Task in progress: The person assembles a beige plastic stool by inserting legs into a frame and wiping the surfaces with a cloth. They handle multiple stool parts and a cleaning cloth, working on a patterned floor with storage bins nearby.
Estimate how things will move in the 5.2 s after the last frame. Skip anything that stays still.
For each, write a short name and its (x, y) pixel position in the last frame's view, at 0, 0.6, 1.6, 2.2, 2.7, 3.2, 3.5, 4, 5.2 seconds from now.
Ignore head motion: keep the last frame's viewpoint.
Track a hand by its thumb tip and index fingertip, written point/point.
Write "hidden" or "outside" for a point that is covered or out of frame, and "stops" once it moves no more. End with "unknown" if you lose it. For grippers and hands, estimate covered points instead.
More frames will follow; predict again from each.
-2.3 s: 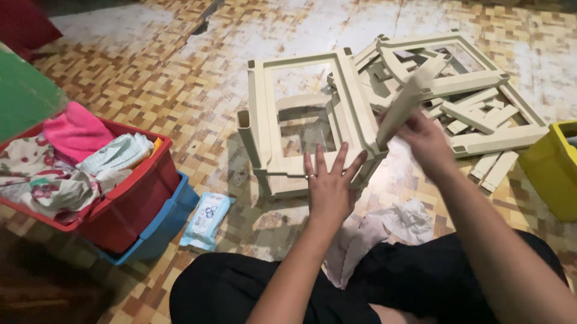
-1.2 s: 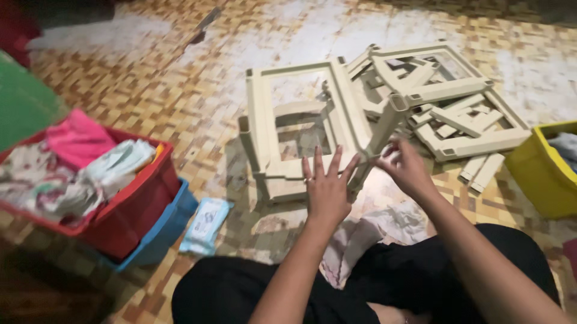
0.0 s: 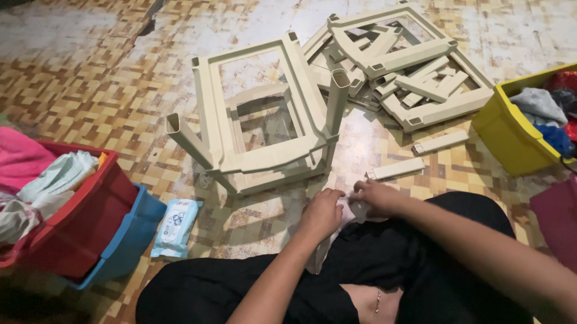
beige plastic stool leg: (396, 169) (347, 188) (325, 183) (329, 205) (318, 209) (297, 203) (273, 173) outside (269, 9)
white wet wipe: (355, 207) (366, 181) (345, 159) (343, 159) (359, 137) (343, 131) (365, 153) stops
left hand: (340, 206)/(343, 195) (337, 198)/(333, 192) (314, 169)/(315, 170) (315, 174)/(317, 172) (303, 166)/(310, 161) (302, 162)/(299, 158) (259, 152)/(254, 142) (279, 111)/(271, 102) (282, 124)/(272, 127)
right hand: (366, 209)/(351, 196) (362, 196)/(358, 176) (351, 159)/(343, 156) (338, 169)/(341, 188) (352, 151)/(339, 150) (332, 133)/(335, 137) (362, 133)/(374, 112) (340, 14)/outside (283, 7)/outside

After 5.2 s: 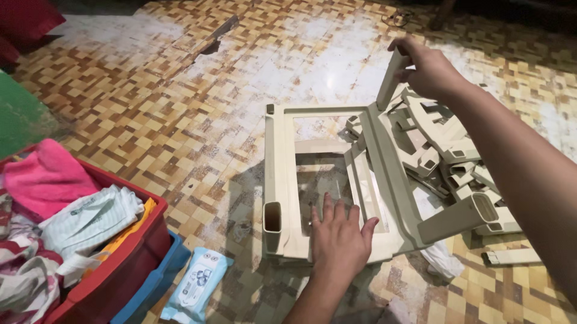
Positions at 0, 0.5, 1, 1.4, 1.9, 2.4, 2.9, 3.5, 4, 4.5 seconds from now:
beige plastic stool leg: (512, 257) (512, 257) (512, 257) (512, 257) (416, 268) (427, 293) (455, 257) (373, 244) (247, 86) (261, 77)
white wet wipe: (440, 257) (440, 257) (440, 257) (488, 242) (455, 277) outside outside (460, 297) (325, 163) (326, 162)
left hand: (374, 217)/(352, 209) (371, 218)/(351, 212) (412, 250)/(417, 231) outside (432, 306)/(421, 291) outside/(441, 323) outside outside/(445, 314) (231, 85)/(229, 66) (261, 76)/(258, 63)
right hand: (397, 76)/(393, 48) (398, 76)/(393, 47) (470, 234)/(468, 222) (474, 249)/(482, 241) (452, 300)/(446, 264) outside/(478, 308) (569, 313)/(522, 279) (485, 278)/(431, 285) (320, 164)/(329, 167) (319, 162)/(325, 163)

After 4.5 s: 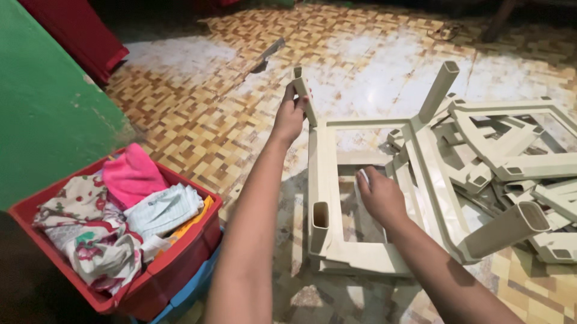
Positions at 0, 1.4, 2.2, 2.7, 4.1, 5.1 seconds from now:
beige plastic stool frame: (374, 193) (379, 188) (372, 201) (379, 204) (385, 202) (384, 221)
beige plastic stool leg: (305, 97) (316, 107) stops
white wet wipe: (363, 176) (307, 197) (410, 266) (479, 313) stops
pale pink cleaning cloth: outside outside outside outside (320, 233) (340, 241)
left hand: (305, 97)/(303, 86) (273, 173)/(310, 175) (306, 178)/(317, 188) (306, 206)/(318, 213) (300, 200)/(331, 202) (338, 253)/(341, 195)
right hand: (357, 177)/(363, 177) (304, 214)/(292, 195) (357, 267)/(348, 240) outside (329, 235)/(317, 228) (358, 251)/(351, 220)

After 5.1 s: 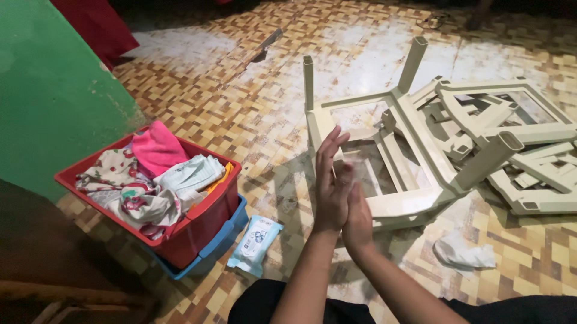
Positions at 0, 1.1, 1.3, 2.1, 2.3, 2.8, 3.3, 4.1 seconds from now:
beige plastic stool frame: (377, 162) (362, 160) (373, 169) (377, 170) stops
pale pink cleaning cloth: (343, 184) (458, 173) (468, 114) (498, 46) (480, 64) (383, 77) (424, 79) (508, 232)
left hand: (346, 170)/(345, 138) (432, 198)/(406, 194) (427, 200)/(401, 216) (426, 200)/(401, 215) (426, 199)/(400, 214) (413, 172)/(403, 172) (387, 172)/(384, 156) (513, 200)/(503, 184)
right hand: (358, 185)/(351, 166) (474, 153)/(454, 153) (494, 95)/(474, 94) (479, 56)/(474, 57) (432, 68)/(422, 63) (374, 55)/(374, 50) (432, 49)/(438, 33) (449, 238)/(445, 228)

